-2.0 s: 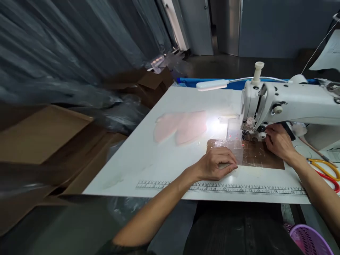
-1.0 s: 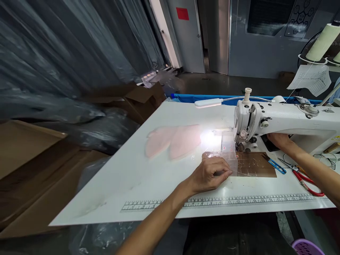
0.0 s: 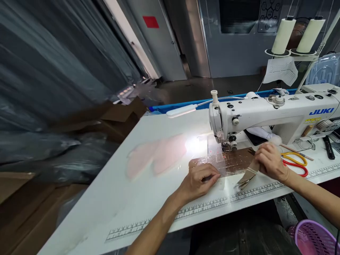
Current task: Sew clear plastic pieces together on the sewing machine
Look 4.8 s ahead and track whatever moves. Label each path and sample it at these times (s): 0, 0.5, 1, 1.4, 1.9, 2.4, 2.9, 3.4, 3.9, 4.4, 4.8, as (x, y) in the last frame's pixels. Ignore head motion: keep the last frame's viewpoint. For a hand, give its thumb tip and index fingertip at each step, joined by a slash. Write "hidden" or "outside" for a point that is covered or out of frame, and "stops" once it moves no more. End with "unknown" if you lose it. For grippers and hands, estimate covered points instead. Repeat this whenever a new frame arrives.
beige cloth scrap: (248, 176) (262, 137) (260, 133) (259, 129) stops
left hand: (219, 175)/(219, 180) (219, 175)/(219, 181) (215, 168)/(216, 166) (216, 182)/(219, 180) (215, 179)/(216, 181) (212, 176)/(212, 179) (214, 170)/(214, 172) (209, 161)/(210, 163) (217, 179)/(220, 178) stops
right hand: (258, 155)/(256, 160) (262, 142)/(265, 131) (255, 125)/(257, 124) (235, 158)/(227, 156) (228, 157)/(220, 154) (228, 159)/(221, 157) (228, 159)/(221, 157) (227, 169)/(218, 174) (228, 159)/(219, 157) stops

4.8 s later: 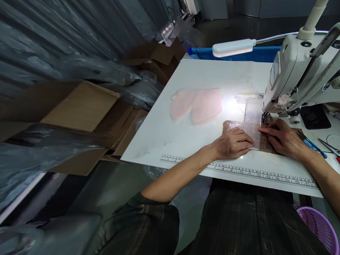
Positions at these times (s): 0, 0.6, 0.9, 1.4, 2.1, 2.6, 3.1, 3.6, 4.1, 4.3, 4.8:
clear plastic piece: (252, 135) (251, 138) (252, 139) (253, 138) (253, 140) (254, 140) (255, 140) (255, 139) (255, 134) (255, 132) (256, 127)
left hand: (251, 148)/(252, 148) (254, 146)/(254, 137) (256, 131)/(256, 126) (258, 128)/(262, 120) (258, 129)/(262, 123) (259, 130)/(262, 123) (260, 130)/(261, 122) (258, 134)/(260, 131) (259, 128)/(260, 123) (259, 126)/(259, 121) (251, 124)/(254, 122)
right hand: (267, 135)/(257, 129) (266, 139)/(255, 140) (267, 139)/(256, 138) (270, 136)/(259, 134) (270, 136)/(259, 135) (270, 136)/(259, 136) (270, 136)/(259, 135) (271, 135)/(258, 132) (270, 135)/(258, 129) (270, 134)/(259, 128) (274, 130)/(265, 127)

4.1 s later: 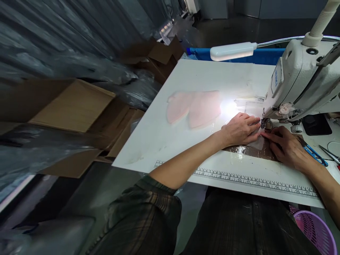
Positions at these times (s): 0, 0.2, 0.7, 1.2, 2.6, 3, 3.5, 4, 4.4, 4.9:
clear plastic piece: (255, 140) (254, 138) (256, 134) (256, 136) (252, 122) (253, 119) (252, 116) (251, 111) (246, 110) (241, 91)
blue thread snips: (313, 154) (313, 154) (313, 154) (313, 154) (313, 154) (313, 154) (291, 129) (287, 127) (287, 127) (284, 128)
left hand: (259, 134)/(260, 128) (259, 131)/(259, 126) (250, 130)/(254, 127) (255, 141)/(256, 142) (254, 143)/(257, 133) (255, 142)/(257, 131) (256, 141)/(258, 125) (258, 135)/(261, 116) (261, 136)/(260, 109) (244, 101)/(251, 94)
right hand: (270, 141)/(258, 134) (271, 140)/(259, 133) (274, 135)/(265, 132) (271, 140)/(258, 135) (268, 140)/(259, 133) (267, 138)/(260, 129) (279, 125)/(278, 134) (280, 128)/(277, 128) (279, 128)/(278, 129) (279, 131)/(274, 126)

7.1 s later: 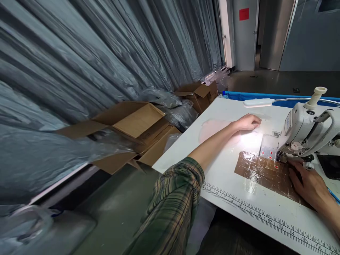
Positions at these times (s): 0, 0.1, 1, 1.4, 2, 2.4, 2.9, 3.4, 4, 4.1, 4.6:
clear plastic piece: hidden hidden (230, 134) (232, 141) (273, 199) (270, 170) (271, 174) (266, 172) stops
left hand: (257, 125)/(259, 126) (253, 123)/(256, 123) (230, 136)/(228, 140) (240, 146)/(238, 150) (279, 201)/(279, 179) (255, 156)/(258, 149) (272, 177)/(269, 168) (261, 172)/(263, 159) (261, 161)/(259, 151) (261, 161)/(259, 151) (261, 163)/(259, 151)
right hand: (289, 167)/(284, 159) (289, 167)/(284, 159) (290, 168)/(286, 164) (289, 174)/(283, 168) (265, 211)/(267, 212) (284, 175)/(287, 178) (279, 173)/(282, 173) (279, 176)/(270, 168) (281, 174)/(272, 165) (281, 174)/(272, 166) (286, 177)/(274, 171)

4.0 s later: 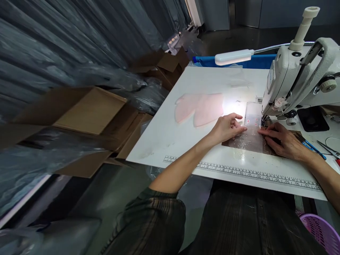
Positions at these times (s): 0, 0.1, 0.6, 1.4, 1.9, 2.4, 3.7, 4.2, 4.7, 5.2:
left hand: (246, 129)/(244, 120) (246, 129)/(243, 120) (246, 132)/(243, 120) (249, 127)/(247, 125) (260, 135)/(260, 128) (258, 133)/(260, 124) (259, 133)/(261, 125) (259, 137)/(258, 135) (258, 135)/(259, 128) (256, 137)/(256, 133)
right hand: (266, 137)/(257, 131) (265, 137)/(257, 132) (270, 139)/(259, 136) (269, 144)/(259, 143) (268, 141)/(259, 137) (267, 139)/(259, 135) (268, 138)/(259, 134) (268, 138)/(259, 133) (267, 139)/(258, 133) (274, 134)/(265, 129)

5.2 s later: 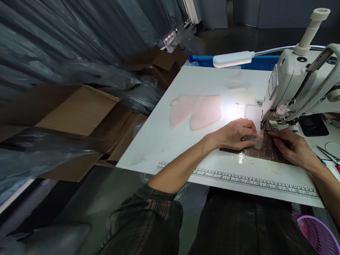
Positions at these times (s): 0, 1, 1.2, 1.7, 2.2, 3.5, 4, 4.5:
clear plastic piece: (254, 141) (256, 139) (256, 138) (257, 139) (257, 138) (253, 127) (253, 123) (252, 119)
blue thread snips: (319, 159) (319, 159) (319, 159) (319, 159) (319, 159) (319, 159) (319, 159) (291, 133)
left hand: (256, 142)/(255, 138) (257, 140)/(260, 139) (257, 139)/(257, 140) (258, 142)/(258, 144) (256, 144)/(255, 146) (252, 145)/(257, 139) (253, 143)/(257, 134) (254, 142)/(258, 129)
right hand: (274, 139)/(265, 134) (275, 137)/(266, 135) (276, 138)/(267, 134) (270, 141)/(261, 132) (270, 141)/(261, 132) (268, 142)/(260, 134) (268, 140)/(260, 131) (278, 129)/(281, 139)

